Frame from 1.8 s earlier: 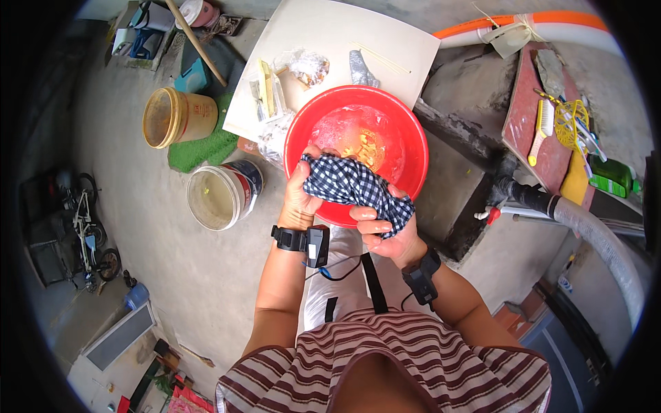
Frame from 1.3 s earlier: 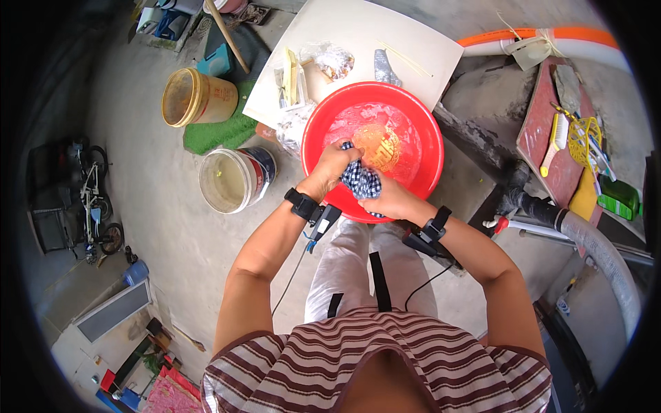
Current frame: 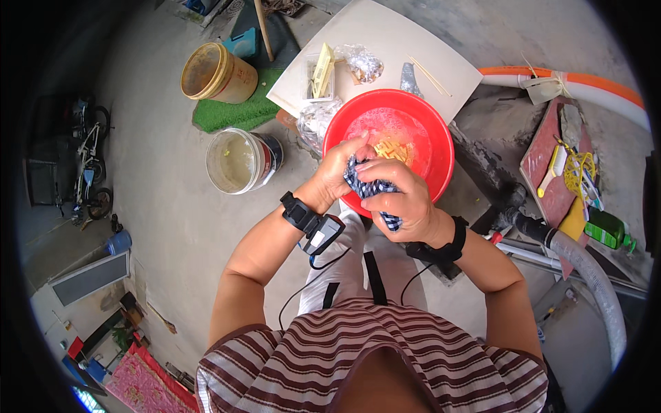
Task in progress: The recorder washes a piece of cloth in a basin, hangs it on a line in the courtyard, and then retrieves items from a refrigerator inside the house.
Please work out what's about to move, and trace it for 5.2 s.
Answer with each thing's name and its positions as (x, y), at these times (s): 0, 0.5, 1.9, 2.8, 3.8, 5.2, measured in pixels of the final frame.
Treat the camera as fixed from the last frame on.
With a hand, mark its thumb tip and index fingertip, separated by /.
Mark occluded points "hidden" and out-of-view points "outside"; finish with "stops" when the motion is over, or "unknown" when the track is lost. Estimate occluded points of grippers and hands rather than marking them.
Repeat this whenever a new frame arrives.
black and white checkered cloth: (370, 187) (373, 192) (363, 205) (189, 363) (207, 396) outside
left hand: (365, 129)/(360, 154) (404, 172)/(386, 182) (329, 221)/(326, 193) (198, 377)/(191, 369) outside outside
right hand: (376, 206)/(371, 204) (360, 246)/(364, 241) (399, 201)/(381, 202) (185, 350)/(178, 343) (154, 340)/(154, 343) outside

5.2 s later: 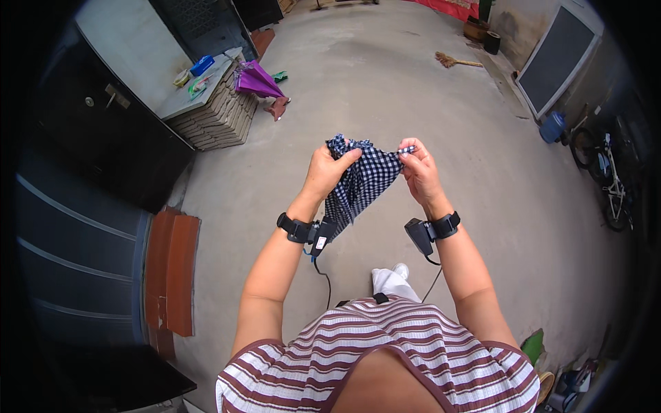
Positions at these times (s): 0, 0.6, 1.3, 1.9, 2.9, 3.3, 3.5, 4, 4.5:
black and white checkered cloth: (362, 178) (351, 127) (341, 97) (357, 68) (338, 52) (322, 25) (325, 16) (324, 3) outside
left hand: (359, 152)/(356, 153) (289, 95)/(293, 97) (263, 73)/(265, 76) (289, 45)/(288, 51) (320, 18)/(319, 21) (281, 14)/(281, 17) (279, 9)/(278, 12) (263, 9)/(265, 11) outside
right hand: (399, 152)/(396, 144) (419, 113)/(417, 97) (431, 86)/(433, 87) (410, 27)/(407, 38) (338, 39)/(337, 43) (356, 1)/(357, 4) outside outside outside

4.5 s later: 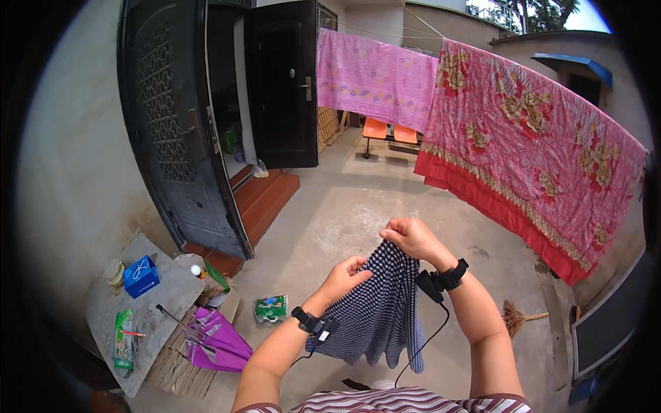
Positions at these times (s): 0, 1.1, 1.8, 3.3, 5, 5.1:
black and white checkered cloth: (377, 305) (333, 169) (355, 125) (393, 54) (397, 48) (392, 46)
left hand: (370, 273)/(371, 264) (320, 125)/(318, 126) (337, 101)/(337, 101) (343, 13)/(343, 14) (325, 22)/(328, 23) (332, 19)/(335, 19)
right hand: (384, 233)/(391, 236) (395, 197)/(398, 197) (421, 132)/(421, 132) (400, 8)/(402, 4) (458, 12)/(461, 9) (452, 11)/(455, 7)

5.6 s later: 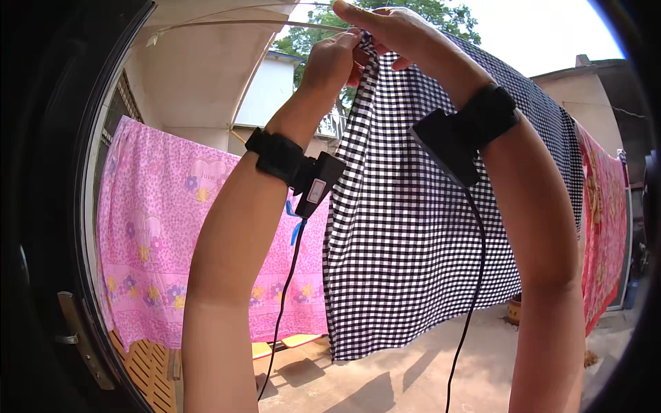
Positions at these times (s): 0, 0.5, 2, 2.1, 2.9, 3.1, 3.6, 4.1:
black and white checkered cloth: (434, 201) (491, 183) (451, 134) (451, 133) (507, 106) (448, 88) (408, 125) (386, 133)
left hand: (356, 31)/(362, 46) (379, 49)/(390, 57) (361, 85)/(357, 77) (362, 83)/(360, 74) (361, 32)/(361, 28) (310, 54)/(313, 50) (297, 75)/(301, 64) (306, 75)/(314, 69)
right hand: (359, 17)/(370, 38) outside outside outside outside outside outside (295, 21)/(311, 12)

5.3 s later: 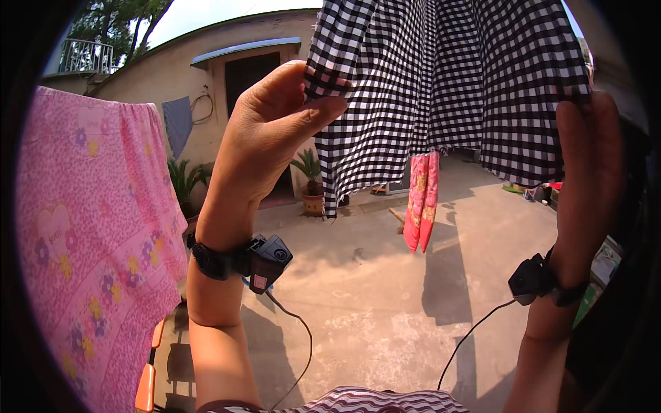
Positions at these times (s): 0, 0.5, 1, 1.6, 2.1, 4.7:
black and white checkered cloth: (434, 93) (428, 78) (387, 71) (358, 11) (378, 11) (339, 48)
left hand: (335, 102)/(335, 73) (303, 55)/(295, 47) (298, 148)/(297, 126) (210, 177)/(215, 167) (230, 190)/(232, 175) unknown
right hand: (556, 110)/(563, 80) (474, 262)/(523, 258) (311, 202)/(325, 193) (278, 253)/(288, 249) (292, 237)/(298, 224) (424, 43)/(424, 47)

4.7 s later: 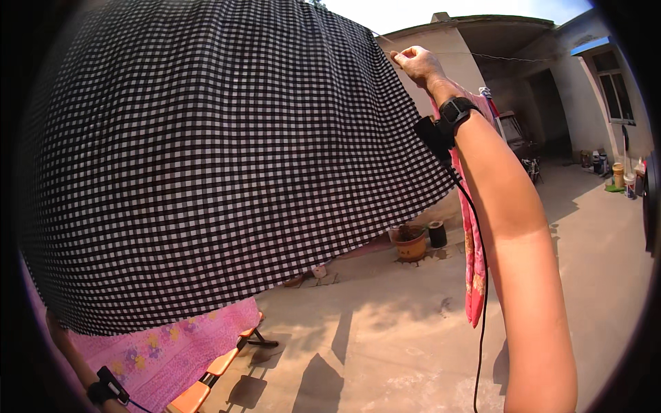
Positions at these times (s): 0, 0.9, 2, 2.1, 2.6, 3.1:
black and white checkered cloth: (227, 155) (235, 144) hidden (65, 208) (46, 248) (42, 243)
right hand: (389, 54)/(402, 58) (344, 30)/(351, 27) (371, 151)/(363, 154) (392, 158)/(385, 157) unknown

